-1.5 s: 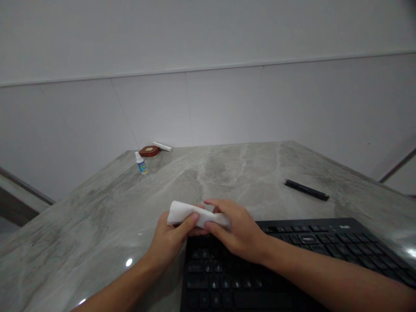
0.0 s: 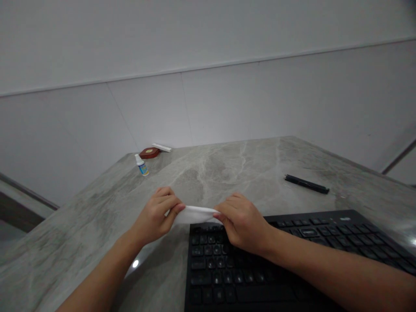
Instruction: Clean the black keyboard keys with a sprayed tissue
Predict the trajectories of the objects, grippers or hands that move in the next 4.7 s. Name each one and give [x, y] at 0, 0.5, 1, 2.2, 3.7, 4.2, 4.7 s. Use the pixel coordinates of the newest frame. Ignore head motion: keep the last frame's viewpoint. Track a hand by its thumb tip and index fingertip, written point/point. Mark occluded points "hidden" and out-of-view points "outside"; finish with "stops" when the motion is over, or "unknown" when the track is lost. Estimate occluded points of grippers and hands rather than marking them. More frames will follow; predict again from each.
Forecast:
white tissue: [199, 214] [208, 213] [204, 233] [205, 216] [203, 234] [203, 234] [198, 218]
left hand: [184, 206]/[182, 214] [204, 221]/[203, 227] [199, 217]/[206, 220] [202, 217]/[204, 218] [196, 230]/[212, 237] [192, 225]/[207, 232] [197, 220]/[202, 212]
right hand: [218, 213]/[218, 222] [217, 208]/[221, 208] [213, 262]/[199, 234] [212, 218]/[206, 214] [222, 206]/[209, 201] [221, 206]/[210, 202] [206, 224]/[203, 218]

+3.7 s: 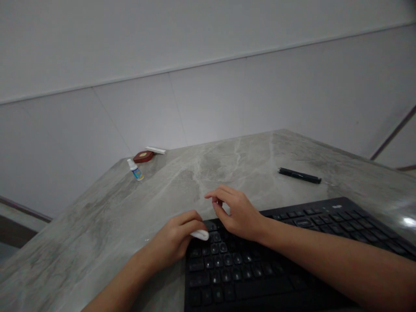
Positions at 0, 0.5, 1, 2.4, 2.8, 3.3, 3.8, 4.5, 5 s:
white tissue: [200, 234] [200, 234] [193, 218] [205, 216] [207, 212] [204, 225] [205, 227] [204, 226] [205, 223]
left hand: [192, 231]/[208, 237] [188, 227]/[203, 232] [193, 221]/[197, 212] [188, 208]/[191, 216] [181, 209]/[183, 213] [184, 211]/[187, 217] [186, 211]/[188, 217] [188, 212]/[190, 218] [195, 225]/[200, 229]
right hand: [217, 204]/[204, 201] [216, 204]/[205, 202] [202, 224]/[198, 218] [202, 221]/[207, 219] [204, 219]/[209, 216] [209, 226]/[206, 226] stops

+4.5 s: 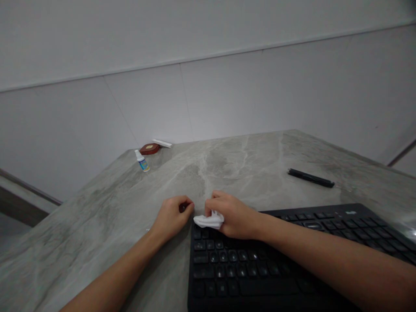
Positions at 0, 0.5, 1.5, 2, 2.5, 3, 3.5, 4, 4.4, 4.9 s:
white tissue: [209, 221] [210, 218] [213, 223] [209, 224] [213, 222] [210, 218] [209, 207] [211, 213] [211, 218] [214, 209]
left hand: [192, 206]/[194, 211] [199, 219]/[204, 224] [199, 222]/[208, 224] [198, 223]/[206, 226] [199, 223]/[205, 225] [200, 222]/[207, 223] [204, 214]/[205, 219] [208, 221]/[210, 222] [203, 223]/[207, 221] [195, 221]/[202, 221]
right hand: [216, 222]/[208, 222] [216, 221]/[209, 220] [216, 225]/[210, 223] [216, 225]/[207, 221] [213, 226]/[206, 225] [215, 222]/[204, 220] [206, 214]/[206, 212] [207, 221]/[207, 218] [214, 220]/[206, 221] [211, 215]/[210, 215]

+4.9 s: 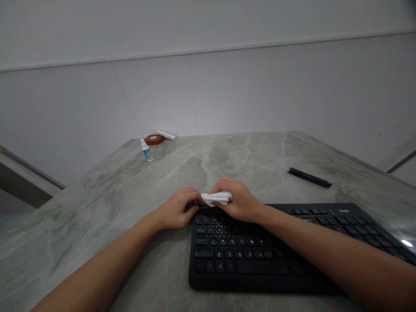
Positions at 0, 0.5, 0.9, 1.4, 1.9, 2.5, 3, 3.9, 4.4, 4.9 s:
white tissue: [216, 198] [211, 207] [212, 206] [211, 206] [212, 212] [212, 211] [213, 211] [214, 203] [209, 202] [224, 185]
left hand: [197, 208]/[204, 209] [196, 209]/[204, 209] [196, 209]/[204, 210] [196, 209]/[204, 210] [197, 209]/[204, 210] [197, 208]/[204, 210] [197, 209]/[204, 211] [198, 208]/[202, 211] [147, 148]/[137, 143] unknown
right hand: [213, 203]/[213, 203] [216, 209]/[208, 209] [217, 209]/[208, 209] [218, 209]/[207, 209] [217, 210]/[207, 211] [217, 210]/[207, 212] [217, 211]/[208, 213] [213, 206]/[211, 207] [215, 207]/[208, 205] [223, 189]/[222, 190]

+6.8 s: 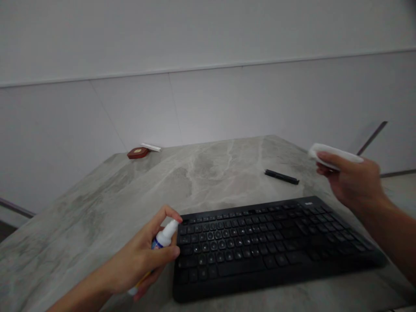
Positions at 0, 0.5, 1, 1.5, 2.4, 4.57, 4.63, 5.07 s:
white tissue: [334, 155] [360, 178] [366, 179] [370, 180] [370, 180] hidden [374, 180] [371, 177]
small white spray bottle with blue label: [156, 252] [194, 226] [213, 192] [205, 201] [267, 209] [306, 220] [320, 224] [197, 197]
left hand: [180, 242]/[179, 225] [207, 223]/[205, 207] [222, 173]/[214, 191] [214, 183]/[201, 207] [276, 201]/[253, 227] [313, 219]/[277, 230] [330, 224]/[291, 233] [195, 173]/[187, 192]
right hand: [315, 157]/[323, 157] [342, 176]/[348, 179] [351, 175]/[353, 180] [350, 176]/[357, 180] [355, 176]/[358, 182] unknown

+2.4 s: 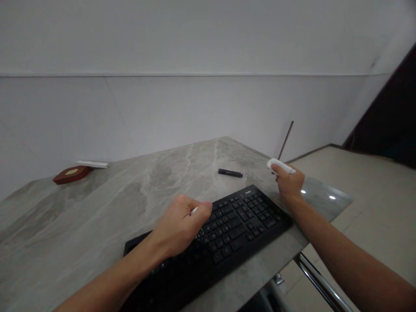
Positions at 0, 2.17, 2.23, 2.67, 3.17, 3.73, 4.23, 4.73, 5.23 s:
white tissue: [280, 166] hidden [281, 165] [278, 164] [159, 207] [145, 233] [144, 236] [144, 232] [144, 229]
small white spray bottle with blue label: [193, 213] [223, 214] [234, 214] [139, 216] [67, 217] [74, 215] [74, 215] [69, 217] [69, 217]
left hand: [209, 202]/[192, 231] [236, 209]/[211, 227] [247, 210]/[221, 227] [140, 189]/[133, 212] [61, 207]/[73, 208] [92, 209]/[80, 205] [92, 220]/[81, 215] [112, 237]/[116, 235] [127, 245]/[128, 247]

